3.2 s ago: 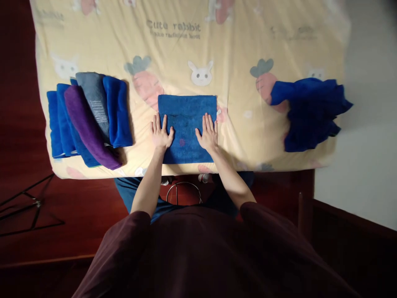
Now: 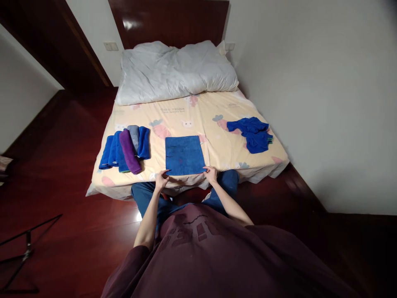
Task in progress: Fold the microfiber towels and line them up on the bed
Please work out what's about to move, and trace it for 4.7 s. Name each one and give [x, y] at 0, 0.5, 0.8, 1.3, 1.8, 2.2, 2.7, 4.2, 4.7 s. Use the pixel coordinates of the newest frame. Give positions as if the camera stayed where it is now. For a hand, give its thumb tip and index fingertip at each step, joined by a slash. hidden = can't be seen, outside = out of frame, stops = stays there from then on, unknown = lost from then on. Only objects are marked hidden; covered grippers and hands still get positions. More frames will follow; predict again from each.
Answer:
left hand: [169, 176]/[169, 170] [167, 175]/[172, 170] [167, 175]/[172, 170] [166, 171]/[170, 168] [167, 168]/[168, 168] [166, 168]/[165, 170] [165, 167]/[165, 170] [183, 176]/[184, 168] [178, 175]/[179, 166]
right hand: [204, 172]/[202, 168] [203, 170]/[199, 167] [204, 171]/[199, 167] [204, 170]/[200, 167] [203, 164]/[204, 166] [201, 165]/[205, 169] unknown

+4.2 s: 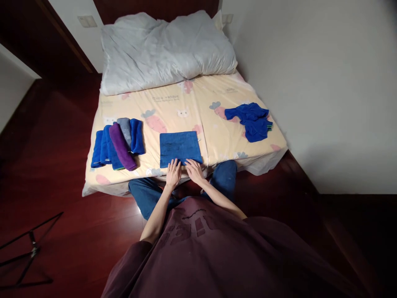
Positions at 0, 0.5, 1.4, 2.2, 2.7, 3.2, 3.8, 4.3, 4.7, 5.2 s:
left hand: [180, 170]/[182, 162] [175, 169]/[175, 161] [165, 171]/[172, 164] [163, 165]/[163, 164] [163, 164]/[163, 163] [163, 163]/[163, 164] [163, 164]/[163, 164] [154, 173]/[152, 170] [165, 173]/[166, 165] [163, 171]/[169, 162]
right hand: [188, 167]/[185, 162] [193, 166]/[188, 159] [198, 165]/[192, 163] [198, 159]/[198, 158] [198, 157]/[199, 157] [198, 157]/[200, 160] [199, 157]/[201, 159] [208, 158]/[209, 158] [202, 166]/[199, 161] [196, 165]/[193, 159]

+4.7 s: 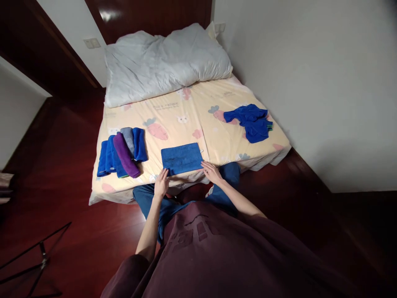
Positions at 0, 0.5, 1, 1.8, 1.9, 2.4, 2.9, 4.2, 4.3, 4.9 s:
left hand: [167, 178]/[168, 170] [166, 176]/[171, 167] [167, 181]/[173, 172] [165, 170]/[165, 168] [165, 170]/[165, 168] [166, 169]/[165, 168] [165, 169]/[164, 167] [168, 176]/[172, 169] [167, 179]/[172, 171] [166, 175]/[167, 171]
right hand: [204, 169]/[200, 165] [198, 169]/[195, 163] [205, 170]/[198, 168] [203, 161]/[203, 164] [203, 161]/[203, 164] [203, 161]/[203, 164] [204, 161]/[203, 162] [201, 168]/[194, 164] [203, 169]/[195, 165] [201, 165]/[199, 161]

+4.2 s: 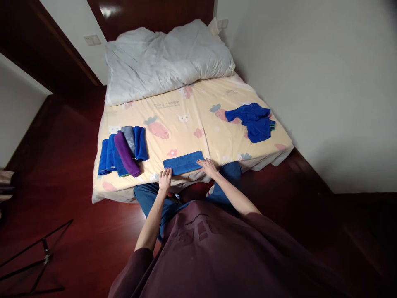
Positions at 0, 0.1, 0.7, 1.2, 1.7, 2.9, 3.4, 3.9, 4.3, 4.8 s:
left hand: [168, 175]/[173, 168] [168, 178]/[173, 170] [167, 174]/[168, 170] [165, 170]/[166, 170] [165, 168]/[165, 168] [182, 173]/[182, 163] [176, 173]/[172, 163] [173, 181]/[174, 172] [177, 177]/[179, 169] [176, 168]/[177, 164]
right hand: [202, 167]/[195, 163] [204, 169]/[196, 165] [202, 164]/[200, 161] [200, 160]/[201, 160] [199, 158]/[200, 159] [182, 170]/[178, 162] [189, 168]/[187, 158] [207, 163]/[207, 158] [205, 166]/[204, 167] [197, 158]/[201, 161]

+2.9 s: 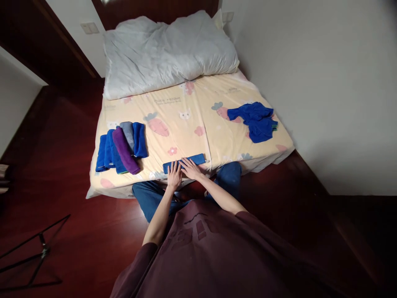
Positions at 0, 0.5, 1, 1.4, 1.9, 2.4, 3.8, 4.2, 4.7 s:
small teal-blue square towel: [184, 163] [183, 164] [184, 163] [184, 163] [186, 162] [183, 161] [148, 144] [148, 145] [154, 146]
left hand: [182, 172]/[182, 162] [176, 171]/[171, 161] [172, 180]/[174, 170] [177, 176]/[179, 168] [175, 166]/[177, 162] [176, 168]/[176, 163] [155, 156]/[154, 153] unknown
right hand: [182, 169]/[178, 161] [189, 167]/[188, 156] [208, 162]/[208, 157] [205, 166]/[204, 166] [198, 157]/[201, 160] [190, 150]/[191, 153] [130, 145]/[136, 142] [134, 145]/[140, 142] [137, 145]/[142, 143]

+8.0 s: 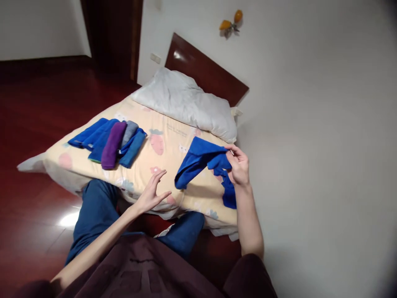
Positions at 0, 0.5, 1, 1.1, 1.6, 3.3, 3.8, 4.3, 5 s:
long royal blue towel: [200, 157] [171, 199] [164, 235] [175, 227] [201, 237] [116, 200] [110, 225] [140, 206] [168, 209]
left hand: [170, 190]/[167, 171] [154, 207]/[162, 205] [158, 225]/[167, 223] [161, 215]/[170, 214] [137, 199]/[139, 196] unknown

